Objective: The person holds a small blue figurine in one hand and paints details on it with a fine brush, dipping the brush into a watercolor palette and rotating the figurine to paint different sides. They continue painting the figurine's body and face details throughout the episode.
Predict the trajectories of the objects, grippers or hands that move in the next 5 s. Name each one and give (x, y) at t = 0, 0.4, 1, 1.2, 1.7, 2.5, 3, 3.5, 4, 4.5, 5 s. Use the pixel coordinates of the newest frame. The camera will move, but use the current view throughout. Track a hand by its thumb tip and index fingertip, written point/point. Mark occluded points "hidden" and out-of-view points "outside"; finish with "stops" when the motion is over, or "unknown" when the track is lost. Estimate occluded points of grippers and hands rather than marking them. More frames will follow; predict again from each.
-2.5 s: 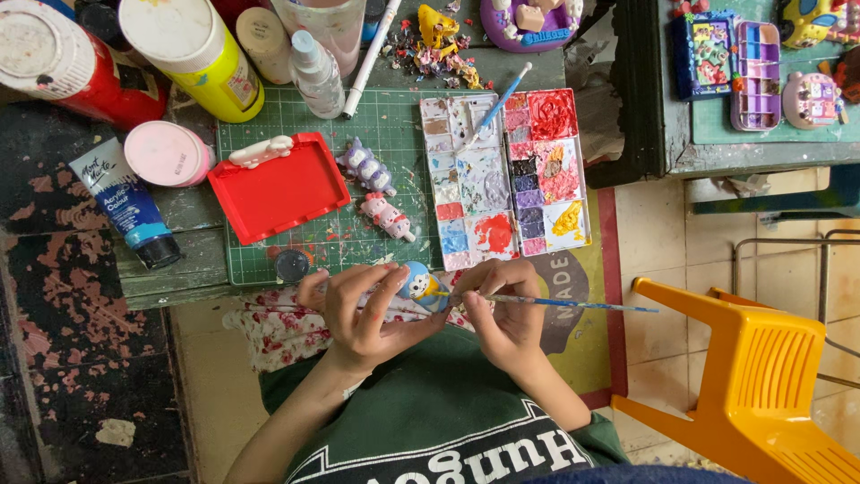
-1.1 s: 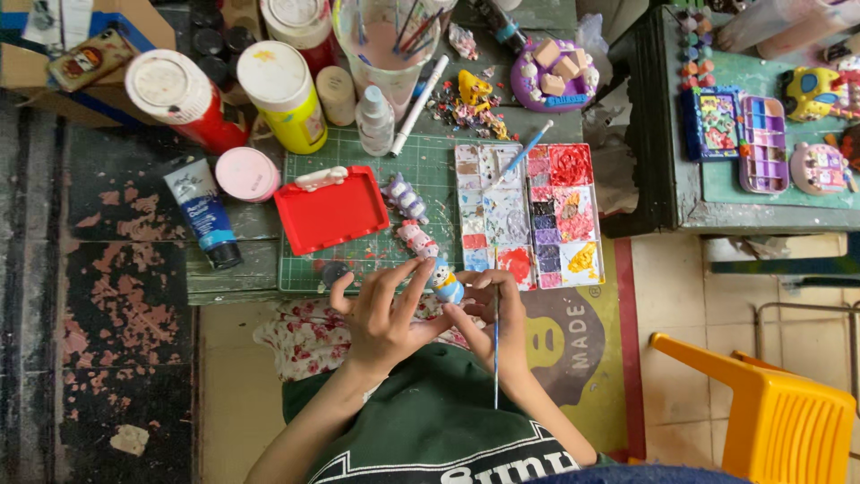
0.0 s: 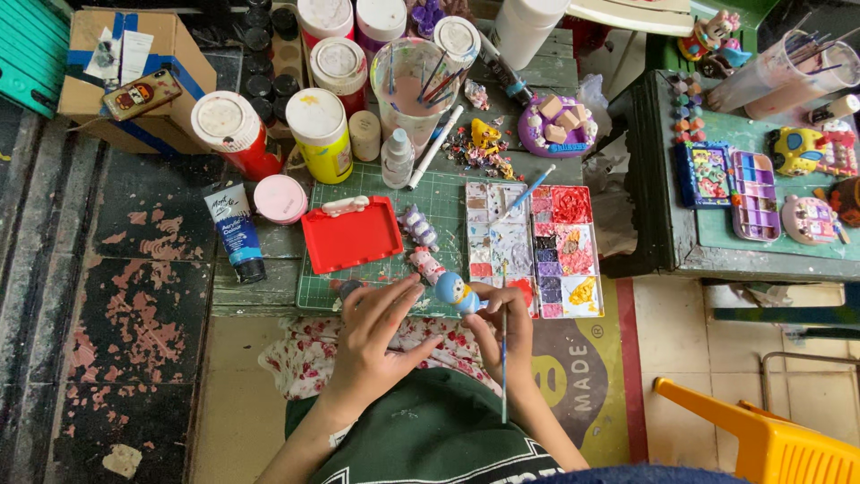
small blue cat figurine: (460, 294) (454, 315) (436, 323) (437, 330) (445, 342) (451, 346) stops
fine blue-handled paintbrush: (504, 343) (511, 360) (560, 371) (551, 344) (541, 315) (547, 318) (545, 313) (542, 308) (541, 307) (539, 303) (550, 315)
left hand: (435, 338)/(416, 287) (463, 345)/(429, 297) (456, 345)/(413, 308) (458, 348)/(411, 318) (464, 357)/(424, 328) (469, 364)/(431, 332) (471, 365)/(435, 334) stops
right hand: (469, 316)/(490, 308) (474, 335)/(481, 328) (525, 324)/(503, 310) (525, 342)/(511, 335) (495, 336)/(499, 324) (505, 335)/(501, 322) (507, 330)/(502, 321) (506, 328)/(499, 319) (509, 327)/(501, 318) (509, 320)/(499, 315) (506, 333)/(502, 325)

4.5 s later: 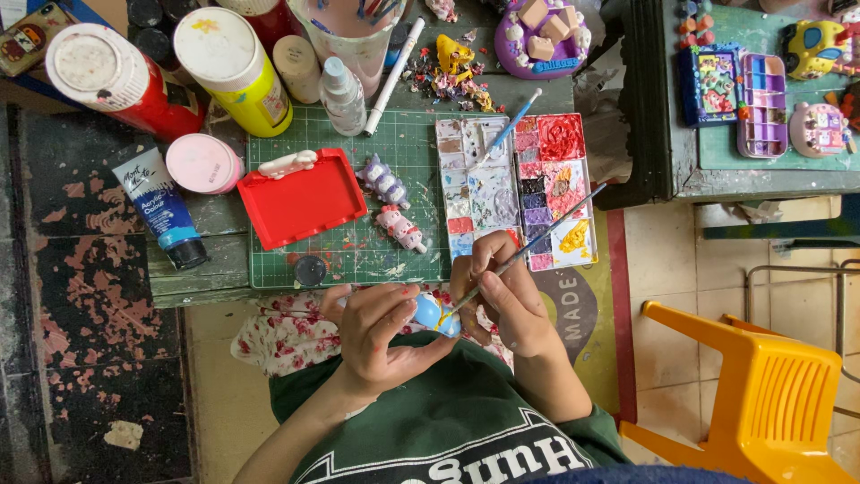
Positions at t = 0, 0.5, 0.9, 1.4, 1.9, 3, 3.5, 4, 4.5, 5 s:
small blue cat figurine: (433, 315) (431, 314) (431, 313) (431, 312) (432, 313) (430, 313) (430, 314) (429, 313) (408, 284) (407, 293)
fine blue-handled paintbrush: (525, 251) (538, 264) (541, 273) (538, 268) (538, 263) (543, 267) (552, 286) (558, 279) (537, 302) (495, 372)
left hand: (454, 323)/(410, 304) (452, 325)/(408, 304) (451, 323)/(407, 303) (448, 321)/(409, 306) (454, 322)/(409, 306) (450, 323)/(406, 305) (451, 325)/(405, 306) (449, 322)/(407, 303) (436, 309)/(378, 262) (434, 311)/(376, 289)
right hand: (492, 274)/(482, 268) (490, 289)/(485, 279) (490, 295)/(487, 285) (485, 293)/(483, 286) (489, 287)/(484, 279) (500, 287)/(496, 276) (491, 303)/(491, 292) (514, 286)/(512, 276) (488, 292)/(491, 285) (442, 322)/(459, 333)

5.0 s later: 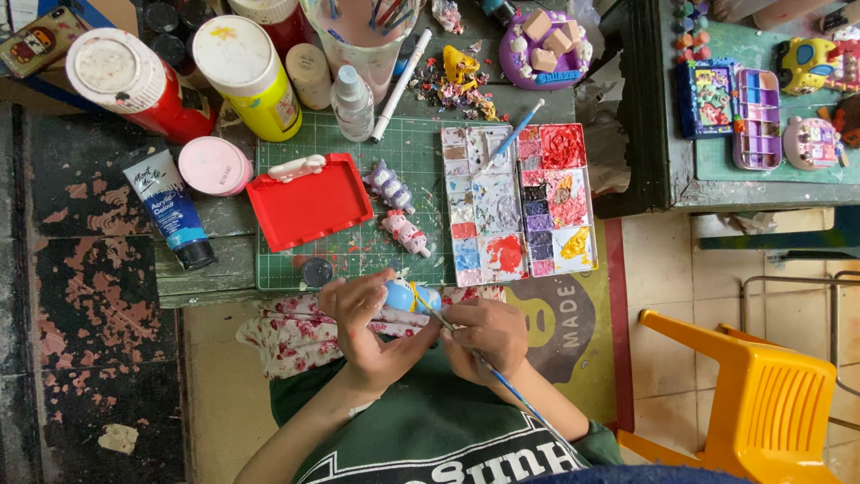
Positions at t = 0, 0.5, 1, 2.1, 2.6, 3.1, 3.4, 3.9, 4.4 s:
small blue cat figurine: (411, 297) (412, 298) (411, 298) (407, 297) (408, 296) (401, 277) (414, 271) (413, 272) (420, 284)
fine blue-handled paintbrush: (497, 375) (497, 376) (497, 378) (512, 371) (497, 384) (483, 332) (476, 316) (485, 314) (543, 311)
left hand: (437, 314)/(381, 292) (436, 312)/(383, 297) (434, 315)/(382, 293) (435, 311)/(378, 294) (434, 311)/(378, 292) (441, 299)/(375, 266) (436, 291)/(385, 257) (434, 293)/(386, 263) (440, 306)/(389, 270)
right hand: (445, 326)/(461, 337) (444, 326)/(464, 334) (441, 329)/(459, 341) (455, 324)/(469, 338) (437, 345)/(458, 352) (449, 298)/(451, 285) (427, 300)/(457, 283) (449, 292)/(467, 275) (501, 307)/(500, 299)

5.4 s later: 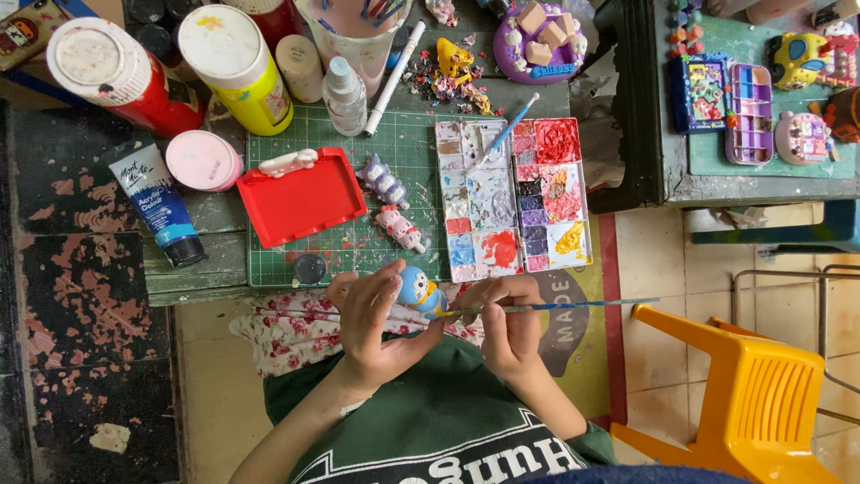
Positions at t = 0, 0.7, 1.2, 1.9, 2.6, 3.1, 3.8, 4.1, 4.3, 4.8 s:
small blue cat figurine: (422, 293) (422, 296) (423, 296) (396, 297) (398, 297) (395, 292) (328, 276) (320, 279) (366, 273) (383, 263)
fine blue-handled paintbrush: (546, 307) (545, 295) (560, 299) (629, 264) (632, 263) (679, 245) (396, 2) outside (688, 178) (627, 276)
left hand: (437, 314)/(396, 280) (441, 318)/(401, 286) (442, 319)/(401, 286) (423, 313)/(370, 289) (427, 314)/(373, 290) (424, 304)/(369, 283) (370, 286)/(288, 266) (358, 287)/(283, 266) (391, 290)/(334, 255) (404, 287)/(359, 244)
right hand: (492, 303)/(494, 296) (488, 298)/(493, 288) (495, 299)/(499, 289) (584, 245)/(591, 248) (595, 251)/(602, 255) (631, 210)/(628, 210) (368, 29)/(381, 4) (548, 13)/(560, 11) (678, 165)/(678, 165) (606, 261)/(607, 263)

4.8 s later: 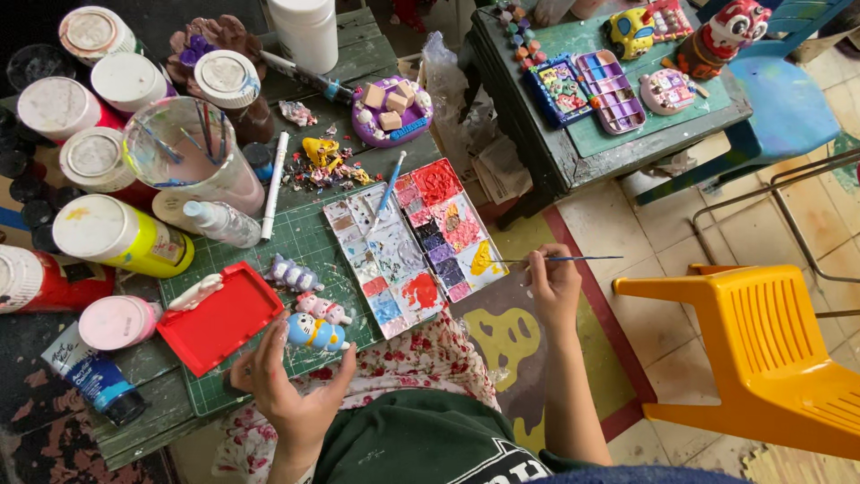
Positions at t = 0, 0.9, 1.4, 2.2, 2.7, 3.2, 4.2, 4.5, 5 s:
small blue cat figurine: (316, 333) (324, 342) (329, 339) (361, 358) (370, 369) stops
fine blue-handled paintbrush: (556, 259) (537, 256) (554, 272) (461, 300) (446, 299) stops
left hand: (348, 347)/(281, 326) (356, 355)/(290, 337) (359, 348)/(291, 336) (400, 383)/(322, 347) (403, 400)/(333, 346) stops
right hand: (534, 253)/(536, 254) (516, 254)/(523, 253) (518, 257)/(523, 249) (413, 342)/(412, 341) stops

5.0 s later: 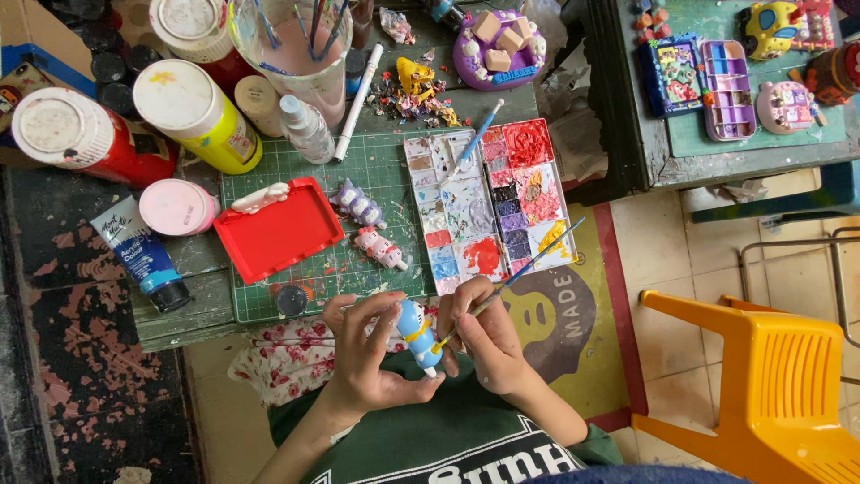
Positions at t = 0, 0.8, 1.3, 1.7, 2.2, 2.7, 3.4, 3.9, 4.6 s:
small blue cat figurine: (418, 335) (418, 334) (411, 331) (407, 333) (413, 331) (411, 326) (385, 321) (362, 318) (373, 308)
fine blue-handled paintbrush: (509, 282) (515, 285) (528, 292) (544, 323) (531, 305) (531, 304) (650, 288) (605, 261) (629, 277)
left hand: (441, 373)/(395, 305) (441, 371)/(393, 307) (439, 357)/(390, 323) (434, 349)/(395, 335) (440, 351)/(399, 327) (438, 347)/(397, 323) (415, 338)/(362, 314) (395, 335)/(334, 305) (406, 326)/(346, 296)
right hand: (466, 318)/(462, 313) (468, 322)/(465, 316) (475, 322)/(474, 314) (471, 338)/(488, 332) (468, 328)/(481, 319) (463, 325)/(475, 317) (574, 264)/(583, 260) (568, 251)/(573, 251) (586, 252)/(587, 252)

